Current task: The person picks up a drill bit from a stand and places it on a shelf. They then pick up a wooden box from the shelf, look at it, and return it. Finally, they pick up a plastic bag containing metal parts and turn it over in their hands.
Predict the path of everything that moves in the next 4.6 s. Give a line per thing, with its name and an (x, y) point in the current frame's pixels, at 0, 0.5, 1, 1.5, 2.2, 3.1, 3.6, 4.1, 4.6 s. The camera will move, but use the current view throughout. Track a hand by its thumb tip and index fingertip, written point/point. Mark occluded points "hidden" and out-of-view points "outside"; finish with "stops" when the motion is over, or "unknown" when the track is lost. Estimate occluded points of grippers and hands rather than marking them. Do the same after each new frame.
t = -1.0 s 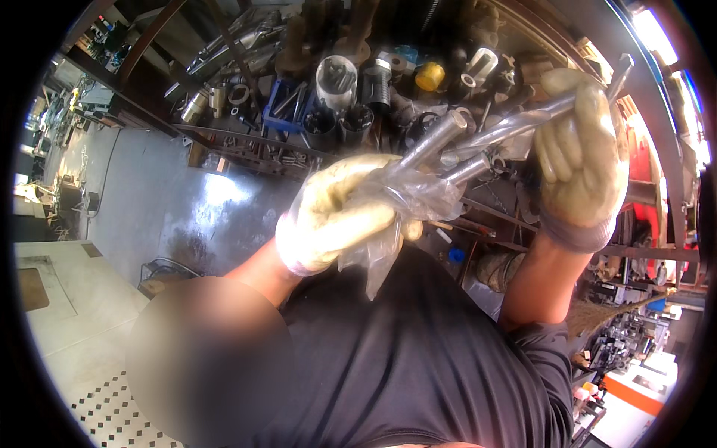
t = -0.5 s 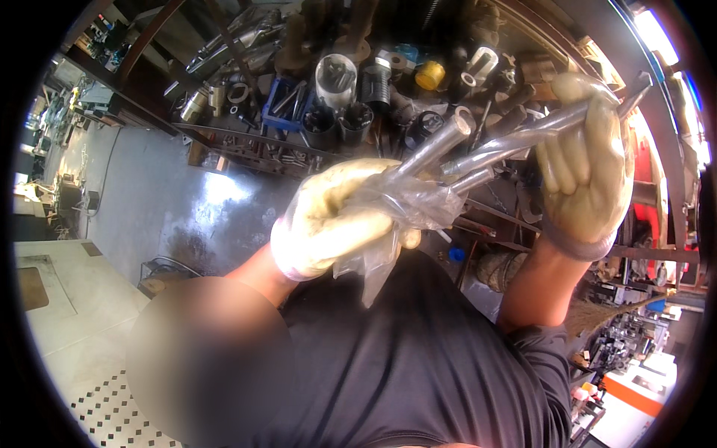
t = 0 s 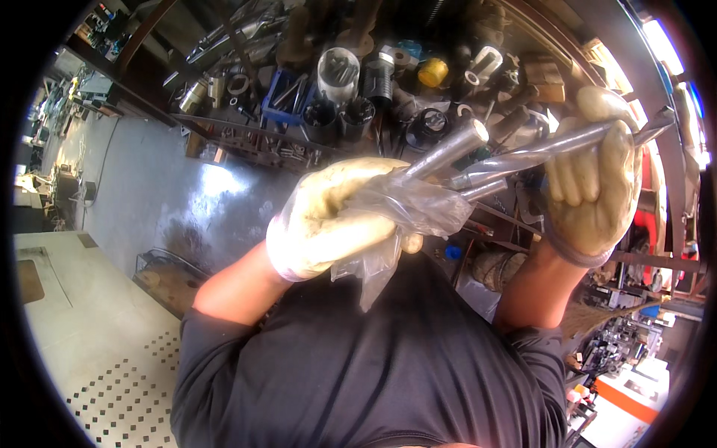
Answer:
clear plastic bag of metal tools: (411, 205) (412, 204) (413, 206) (412, 204) (410, 198) (410, 195) (410, 193) (378, 176) (349, 177)
long twist drill bit: (532, 156) (548, 150) (541, 172) (541, 170) (544, 165) (551, 169) (471, 157) (410, 149) (369, 142)
short steel drill bit: (648, 131) (656, 157) (665, 167) (664, 162) (662, 159) (665, 162) (577, 104) (475, 90) (423, 121)
left hand: (385, 226)/(415, 176) (378, 227)/(407, 169) (383, 229)/(410, 173) (380, 228)/(408, 172) (386, 220)/(410, 170) (395, 214)/(411, 170) (387, 209)/(403, 171) (355, 180)/(379, 178) (337, 186)/(355, 171)
right hand: (623, 124)/(578, 91) (635, 157)/(601, 104) (644, 163)/(621, 130) (643, 152)/(619, 134) (642, 149)/(618, 133) (643, 164)/(609, 118) (546, 115)/(502, 105) (461, 111)/(428, 92) (423, 159)/(414, 148)

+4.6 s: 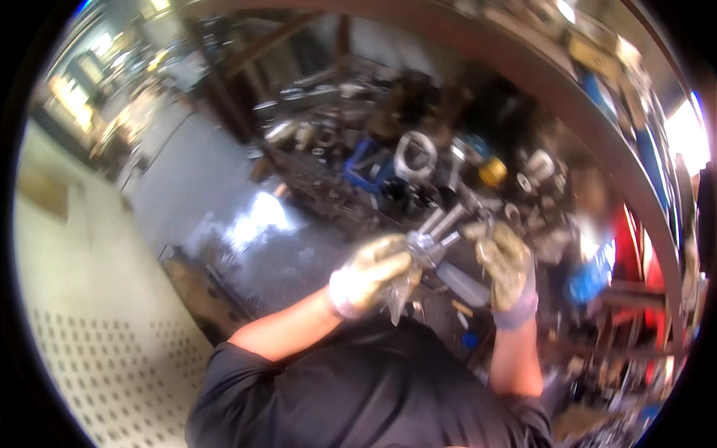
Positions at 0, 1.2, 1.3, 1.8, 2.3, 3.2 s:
clear plastic bag of metal tools: (417, 252) (181, 165) (174, 162) (143, 128) (140, 110) (142, 76)
long twist drill bit: (439, 228) (180, 150) (169, 142) (142, 123) (142, 98) (143, 73)
short steel drill bit: (484, 222) (181, 144) (173, 146) (146, 119) (147, 100) (145, 68)
left hand: (408, 257)/(421, 248) (174, 169)/(187, 160) (168, 165)/(181, 158) (141, 124)/(150, 125) (138, 106)/(145, 108) (141, 74)/(145, 76)
right hand: (478, 251)/(473, 241) (183, 151)/(184, 148) (175, 151)/(174, 147) (148, 122)/(147, 115) (145, 101)/(146, 97) (143, 71)/(146, 67)

